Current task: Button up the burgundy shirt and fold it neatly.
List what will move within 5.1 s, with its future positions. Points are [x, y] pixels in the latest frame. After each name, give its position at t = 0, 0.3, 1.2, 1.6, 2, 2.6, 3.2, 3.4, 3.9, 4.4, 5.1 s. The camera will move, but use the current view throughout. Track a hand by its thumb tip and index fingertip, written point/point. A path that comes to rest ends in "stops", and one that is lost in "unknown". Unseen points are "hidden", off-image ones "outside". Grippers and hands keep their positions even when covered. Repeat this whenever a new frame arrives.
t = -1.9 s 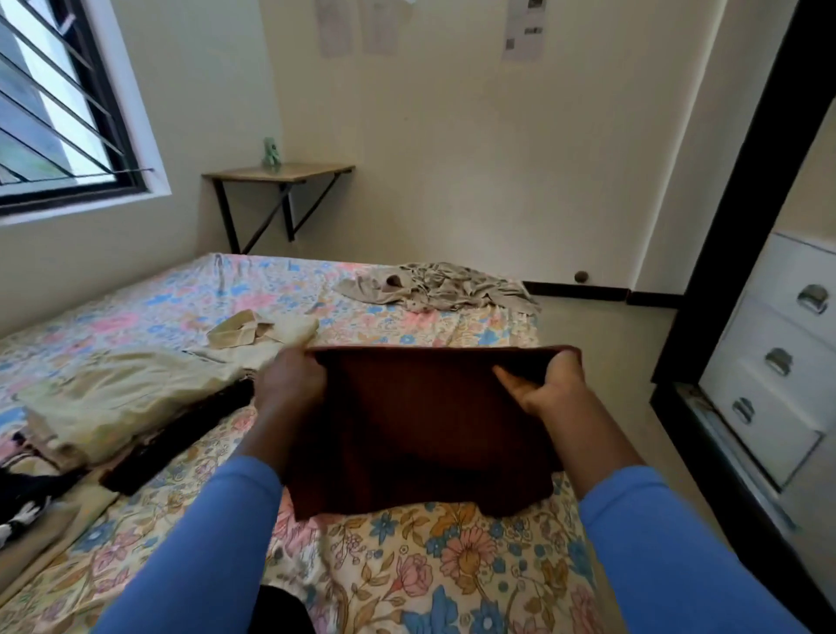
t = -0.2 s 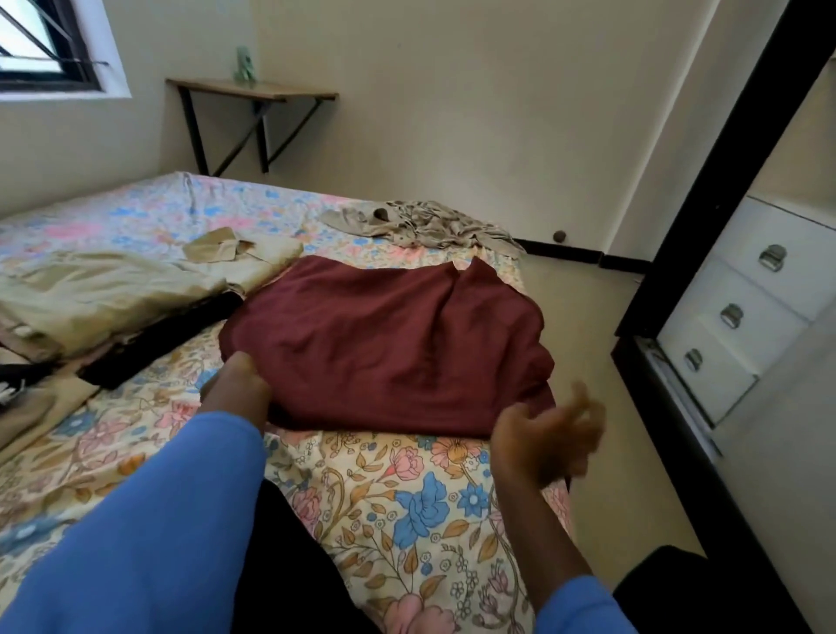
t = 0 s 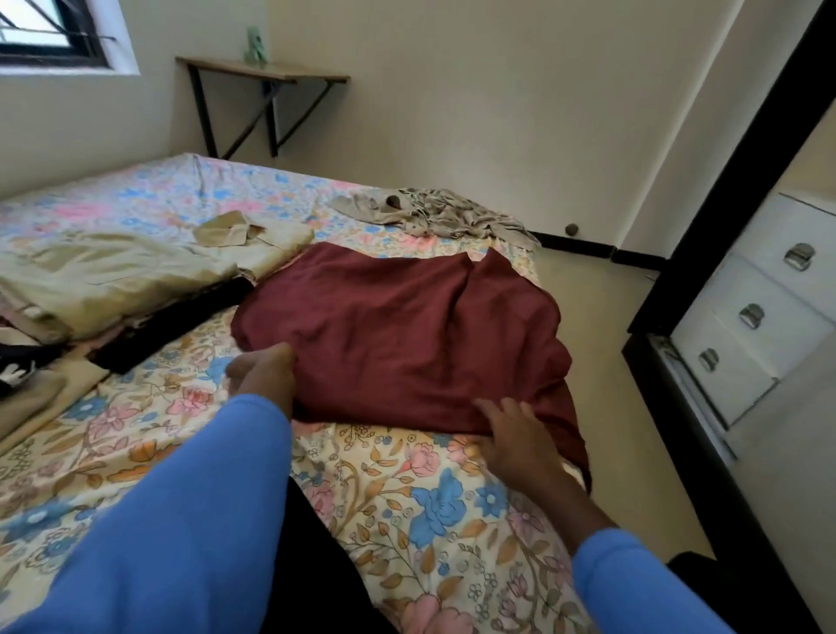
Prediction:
burgundy shirt: [405, 340] [398, 339] [423, 344] [421, 347] [426, 347] [426, 346] [419, 348] [417, 352] [374, 349] [363, 346] [394, 321]
left hand: [295, 347]/[269, 361] [260, 332]/[239, 352] [334, 350]/[320, 356] [226, 342]/[222, 363] [276, 320]/[266, 332] [225, 315]/[232, 337] [252, 394]/[226, 404] [241, 402]/[213, 422] [246, 329]/[216, 355] [238, 335]/[210, 361] [319, 343]/[317, 341]
right hand: [478, 436]/[482, 400] [442, 408]/[454, 393] [327, 406]/[327, 398] [341, 421]/[328, 394] [343, 412]/[335, 387] [341, 412]/[322, 385] [335, 418]/[325, 399] [313, 446]/[318, 429] [307, 253]/[307, 257] [284, 231]/[289, 232] [298, 296]/[296, 293]

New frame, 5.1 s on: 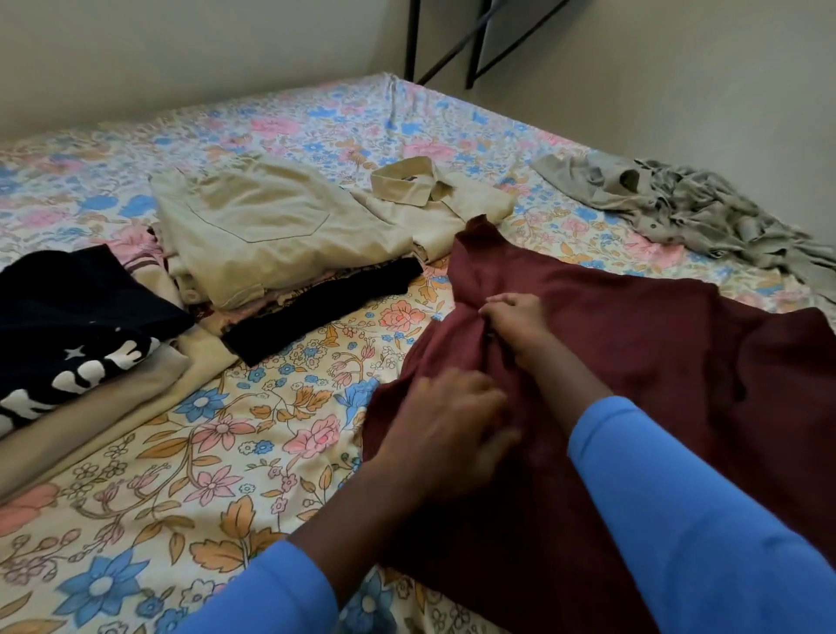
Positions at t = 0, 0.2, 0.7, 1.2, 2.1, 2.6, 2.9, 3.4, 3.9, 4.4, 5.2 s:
burgundy shirt: [640, 425] [639, 430] [638, 428] [641, 418] [578, 417] [637, 451] [664, 484] [628, 498] [626, 482] [618, 482] [647, 495]
left hand: [511, 428]/[504, 415] [409, 335]/[405, 330] [402, 313]/[386, 312] [408, 293]/[397, 302] [427, 285]/[423, 288] [418, 349]/[383, 354] [372, 353]/[330, 348] [492, 508]/[483, 417] outside outside [637, 608]/[621, 599]
right hand: [483, 308]/[481, 303] [515, 322]/[532, 318] [498, 303]/[498, 308] [494, 303]/[501, 332] [467, 202]/[470, 213] [391, 406]/[408, 365] [394, 504]/[418, 424] outside/[617, 582] outside outside outside

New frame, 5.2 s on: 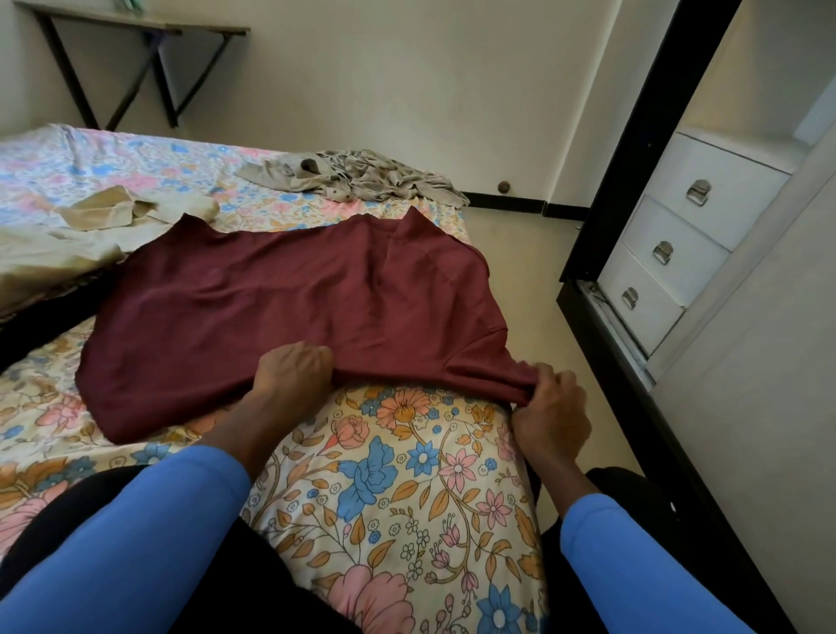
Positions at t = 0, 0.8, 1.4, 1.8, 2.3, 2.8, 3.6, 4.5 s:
burgundy shirt: [307, 311] [307, 274] [299, 281] [294, 289] [311, 284] [309, 282] [288, 282] [350, 259]
left hand: [326, 369]/[319, 371] [289, 295]/[282, 280] [380, 331]/[384, 320] [389, 324]/[384, 323] [278, 324]/[266, 303] [176, 310]/[149, 318] [293, 306]/[275, 286] [392, 247]/[383, 241]
right hand: [523, 406]/[543, 370] [447, 232]/[460, 215] [502, 275]/[497, 285] [487, 246]/[490, 253] [347, 294]/[346, 289] [258, 290]/[278, 300] [414, 311]/[418, 295] [465, 267]/[463, 286]

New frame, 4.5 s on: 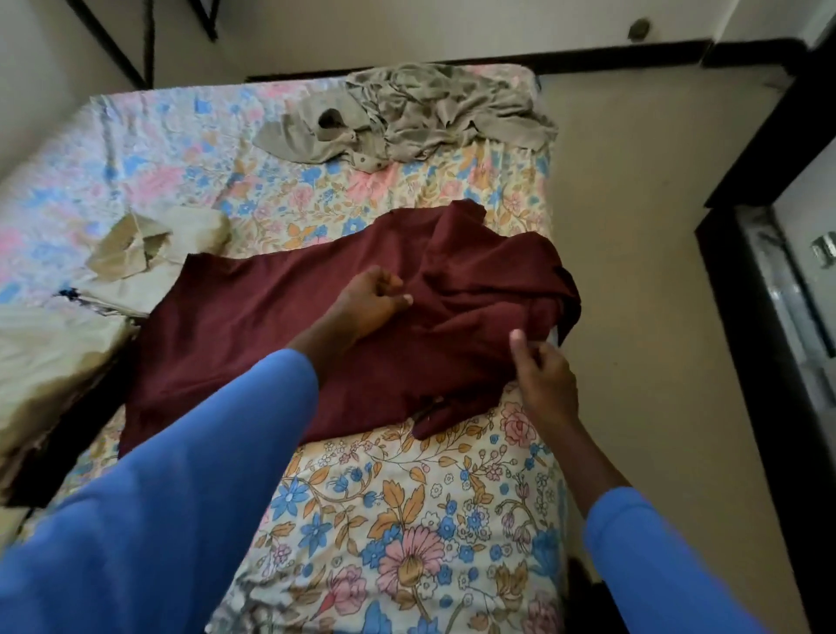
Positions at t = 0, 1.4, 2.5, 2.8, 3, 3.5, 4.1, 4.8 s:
burgundy shirt: [353, 340] [330, 353] [374, 348] [368, 351] [363, 352] [355, 337] [330, 338] [326, 364]
left hand: [412, 306]/[400, 296] [457, 318]/[461, 313] [467, 244]/[445, 248] [451, 271]/[440, 273] [442, 228]/[433, 232] [392, 186]/[391, 199] [438, 323]/[424, 296] [453, 373]/[452, 371]
right hand: [514, 338]/[513, 356] [531, 344]/[552, 307] [480, 299]/[494, 264] [498, 274]/[523, 226] [509, 277]/[506, 266] [499, 271]/[508, 279] [520, 231]/[531, 217] [547, 320]/[559, 299]

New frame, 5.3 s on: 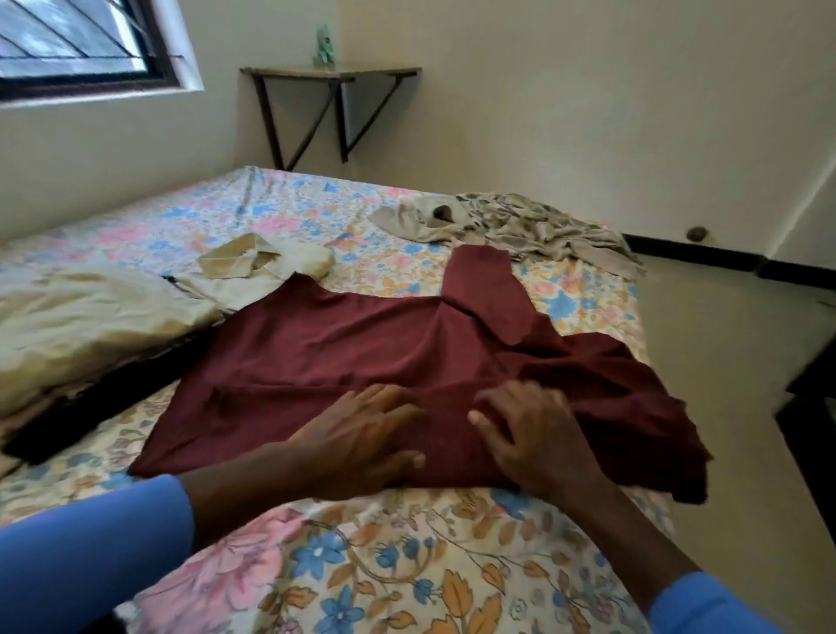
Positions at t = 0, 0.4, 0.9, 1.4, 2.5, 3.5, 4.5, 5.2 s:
burgundy shirt: [405, 386] [394, 400] [393, 400] [397, 397] [387, 402] [414, 404] [399, 407] [415, 407]
left hand: [422, 457]/[426, 411] [311, 286]/[313, 260] [279, 271]/[293, 259] [227, 351]/[241, 340] [351, 314]/[340, 295] [509, 419]/[501, 384] [454, 347]/[407, 339] [451, 341]/[438, 306]
right hand: [475, 412]/[479, 404] [438, 309]/[425, 290] [447, 293]/[443, 287] [454, 342]/[451, 335] [452, 366]/[458, 346] [691, 401]/[672, 385] [640, 396]/[656, 392] [648, 393]/[641, 397]

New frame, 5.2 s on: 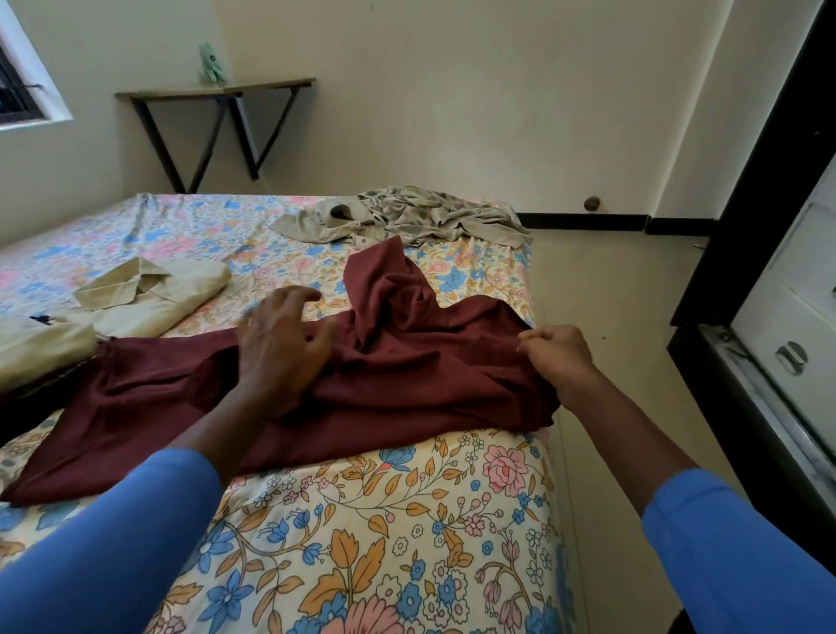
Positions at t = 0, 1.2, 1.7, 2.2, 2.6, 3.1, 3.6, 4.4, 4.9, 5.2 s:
left hand: [333, 323]/[318, 294] [393, 334]/[399, 320] [370, 361]/[375, 338] [375, 329]/[363, 310] [380, 327]/[392, 314] [340, 369]/[320, 349] [273, 375]/[242, 366] [220, 389]/[199, 411] [175, 344]/[180, 366] [168, 382]/[143, 368]
right hand: [521, 340]/[515, 345] [482, 348]/[472, 297] [484, 345]/[480, 333] [498, 296]/[501, 318] [484, 276]/[427, 297] [504, 345]/[512, 346] [378, 334]/[385, 304] [373, 303]/[378, 306] [404, 313]/[413, 316] [394, 313]/[404, 308]

